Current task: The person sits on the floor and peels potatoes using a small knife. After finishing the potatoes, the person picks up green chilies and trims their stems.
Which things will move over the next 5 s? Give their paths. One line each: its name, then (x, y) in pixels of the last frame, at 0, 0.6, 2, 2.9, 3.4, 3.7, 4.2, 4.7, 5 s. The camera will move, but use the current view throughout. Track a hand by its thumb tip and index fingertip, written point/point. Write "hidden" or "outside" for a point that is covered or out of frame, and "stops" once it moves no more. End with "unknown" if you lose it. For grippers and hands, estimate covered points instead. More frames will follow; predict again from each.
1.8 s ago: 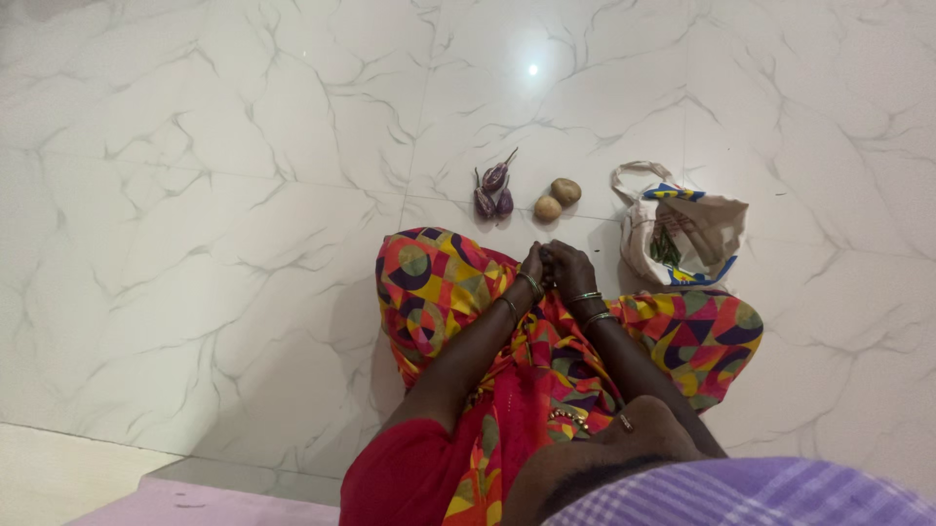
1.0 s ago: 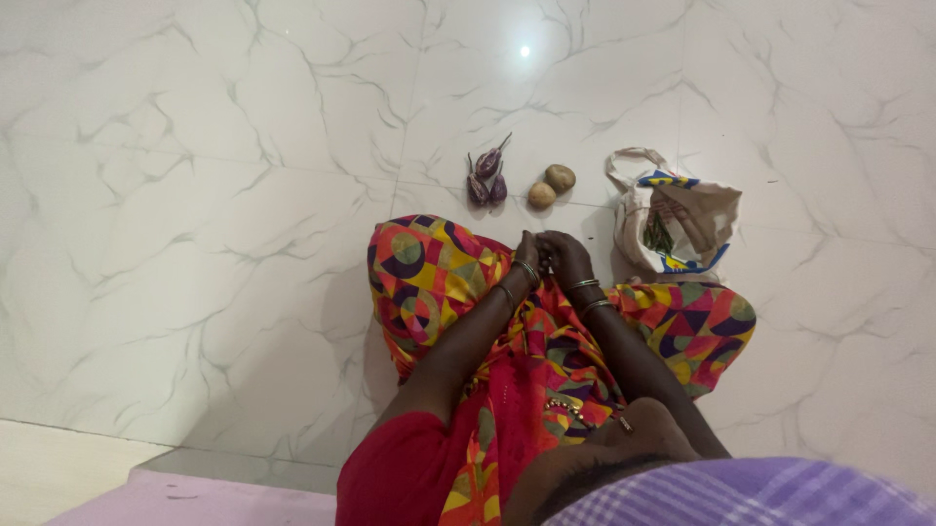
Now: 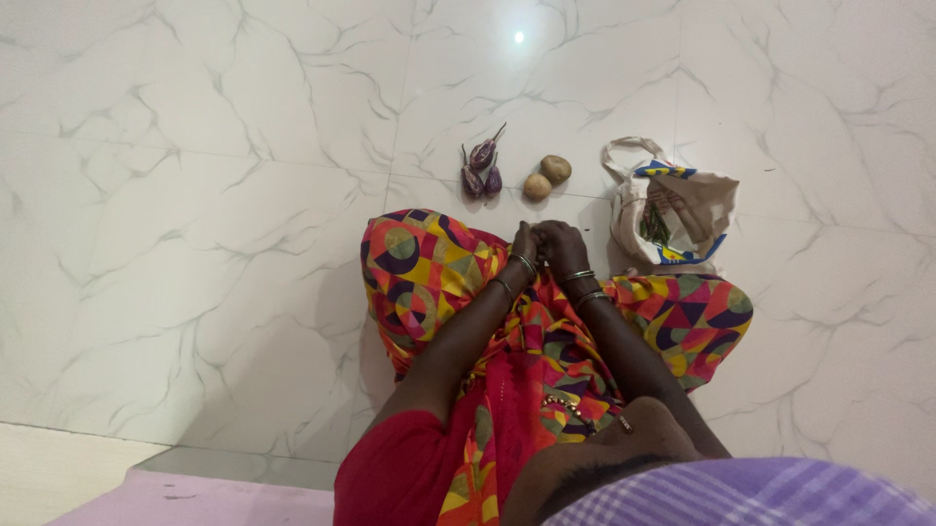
small tan potato: (547, 235) (552, 234) (558, 234) (525, 226) (553, 229) (560, 235) (560, 229) (543, 223) (539, 221)
left hand: (523, 215)/(545, 233) (542, 214)/(560, 229) (551, 217)/(566, 239) (539, 212)/(529, 220) (564, 226)/(558, 213) (570, 235)/(570, 213) (568, 235)/(558, 211) (556, 219)/(538, 221) (546, 214)/(535, 217)
right hand: (540, 242)/(537, 229) (566, 220)/(561, 214) (563, 227)/(565, 209) (554, 230)/(550, 223) (565, 228)/(561, 221) (570, 227)/(567, 220) (575, 222)/(570, 215) (564, 228)/(558, 219) (558, 229)/(555, 220)

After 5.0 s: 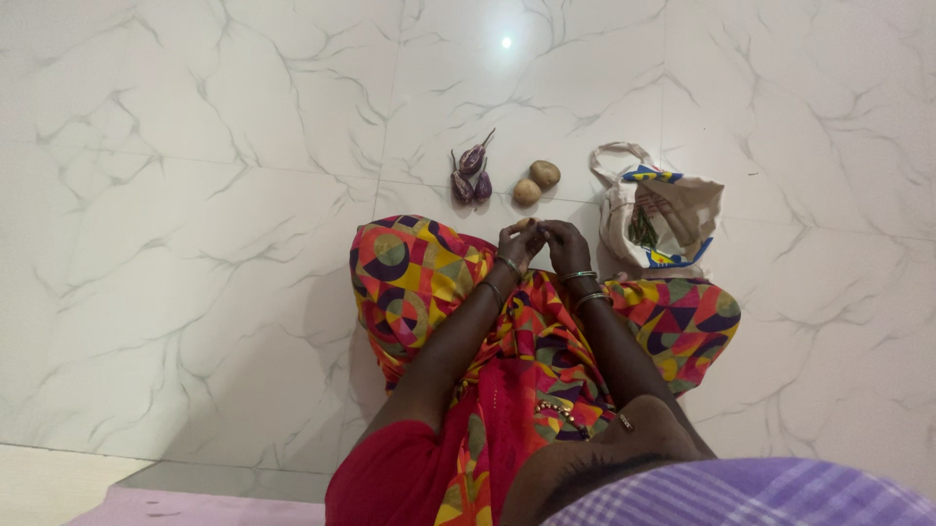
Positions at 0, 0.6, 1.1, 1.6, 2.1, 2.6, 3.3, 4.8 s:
small tan potato: (526, 225) (531, 228) (552, 241) (545, 234) (537, 231) (556, 236) (534, 227) (539, 230)
left hand: (534, 218)/(522, 221) (530, 215)/(530, 219) (548, 236)/(556, 234) (542, 224)/(545, 230) (556, 233)/(547, 217) (563, 243)/(561, 220) (546, 224)/(531, 224) (547, 231)/(541, 226)
right hand: (546, 233)/(542, 224) (549, 233)/(546, 226) (560, 227)/(557, 219) (554, 230)/(549, 223) (557, 230)/(553, 223) (569, 224)/(565, 217) (554, 232)/(550, 224) (556, 233)/(553, 225)

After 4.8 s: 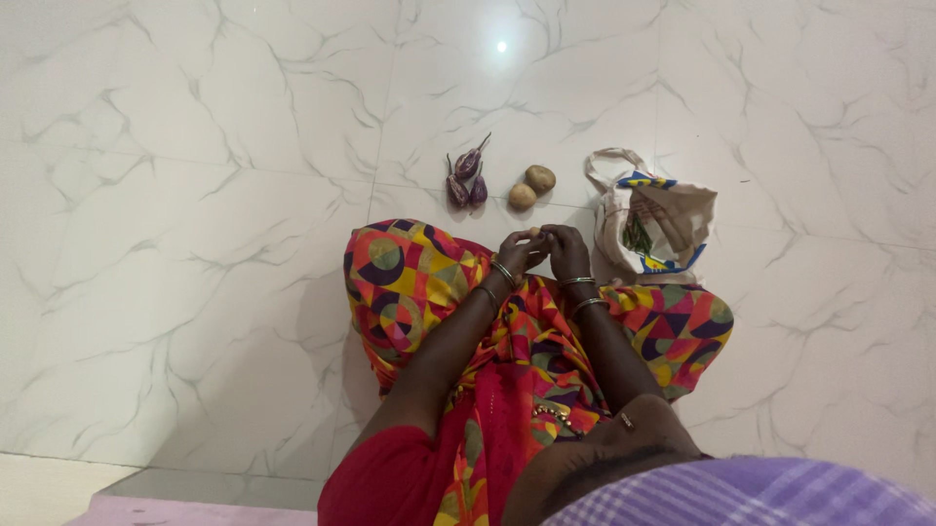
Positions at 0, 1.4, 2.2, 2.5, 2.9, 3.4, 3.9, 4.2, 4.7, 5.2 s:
small tan potato: (534, 234) (549, 248) (552, 244) (530, 235) (539, 245) (524, 234) (548, 249) (544, 242) stops
left hand: (542, 234)/(536, 229) (557, 257)/(557, 239) (556, 250)/(558, 236) (541, 228)/(543, 233) (552, 254)/(550, 232) (529, 233)/(530, 226) (541, 248)/(553, 241) (537, 242)/(542, 233) (540, 246)/(547, 230) (532, 241)/(541, 228)

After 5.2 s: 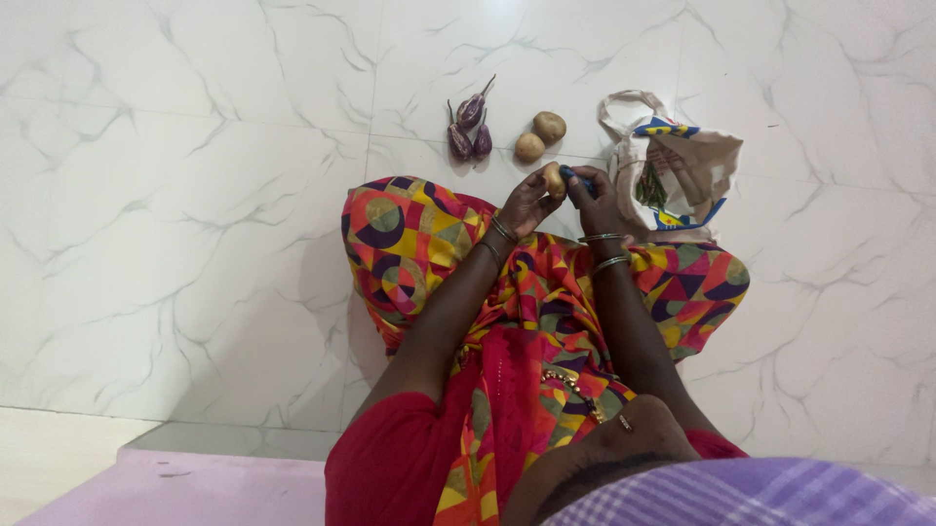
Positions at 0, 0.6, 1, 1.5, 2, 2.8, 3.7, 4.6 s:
small tan potato: (554, 180) (562, 184) (558, 181) (545, 176) (542, 173) (555, 186) (550, 180) (565, 196)
left hand: (544, 181)/(554, 166) (555, 193)/(562, 170) (548, 186)/(555, 163) (538, 175)/(537, 170) (542, 178)/(544, 161) (544, 181)/(555, 175) (547, 180)/(548, 165) (564, 197)/(570, 190)

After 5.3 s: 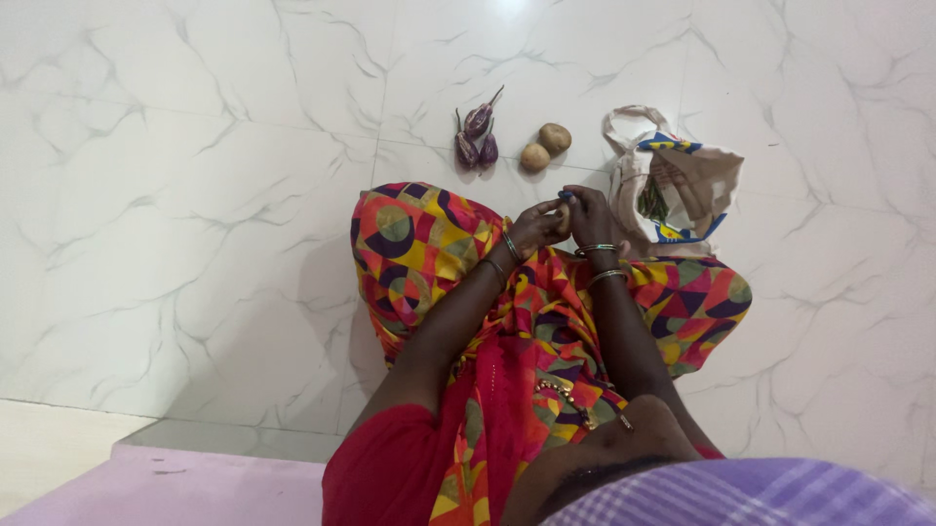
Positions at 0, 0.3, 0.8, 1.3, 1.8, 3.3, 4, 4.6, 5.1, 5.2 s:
small tan potato: (563, 216) (544, 206) (561, 207) (538, 197) hidden (538, 185) (559, 193) (542, 187) (560, 200) (557, 197)
left hand: (560, 214)/(566, 202) (547, 206)/(543, 192) (549, 205)/(561, 194) (543, 199)/(533, 194) (571, 234)/(581, 214) (542, 192)/(529, 177) (554, 207)/(555, 180) (548, 200)/(535, 176) (560, 219)/(557, 181) (558, 214)/(551, 178)
right hand: (572, 199)/(570, 190) (556, 207)/(553, 198) (578, 191)/(574, 181) (557, 205)/(551, 193) (571, 197)/(566, 187) (556, 196)/(557, 183) (573, 187)/(571, 178) (558, 197)/(557, 188) (575, 190)/(570, 180) (572, 191)/(568, 182)

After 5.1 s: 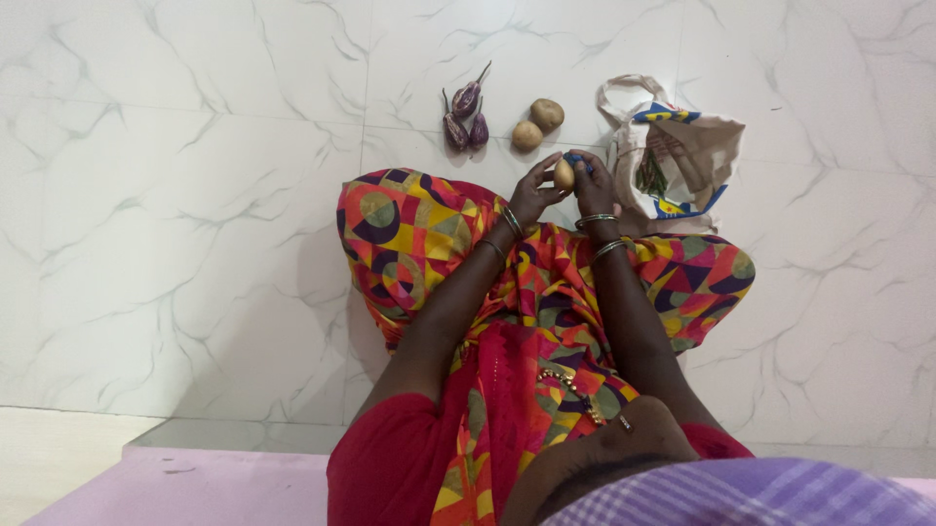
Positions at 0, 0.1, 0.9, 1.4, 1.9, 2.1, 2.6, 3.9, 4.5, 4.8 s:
small tan potato: (563, 174) (560, 171) (540, 159) (563, 179) (560, 170) (545, 162) (564, 170) (562, 176) (544, 165) (556, 172)
left hand: (563, 194)/(559, 154) (561, 189)/(553, 151) (552, 169)/(529, 151) (572, 193)/(566, 155) (561, 180)/(557, 152) (550, 171)/(539, 149) (563, 183)/(558, 151) (569, 187)/(567, 157) (532, 153)/(538, 154) (552, 172)/(554, 155)
right hand: (578, 162)/(572, 153) (575, 164)/(570, 154) (563, 174)/(560, 163) (576, 168)/(571, 160) (579, 161)/(568, 152) (564, 170)/(559, 161) (582, 160)/(573, 150) (573, 164)/(568, 153) (562, 169)/(560, 159) (566, 170)/(560, 157)

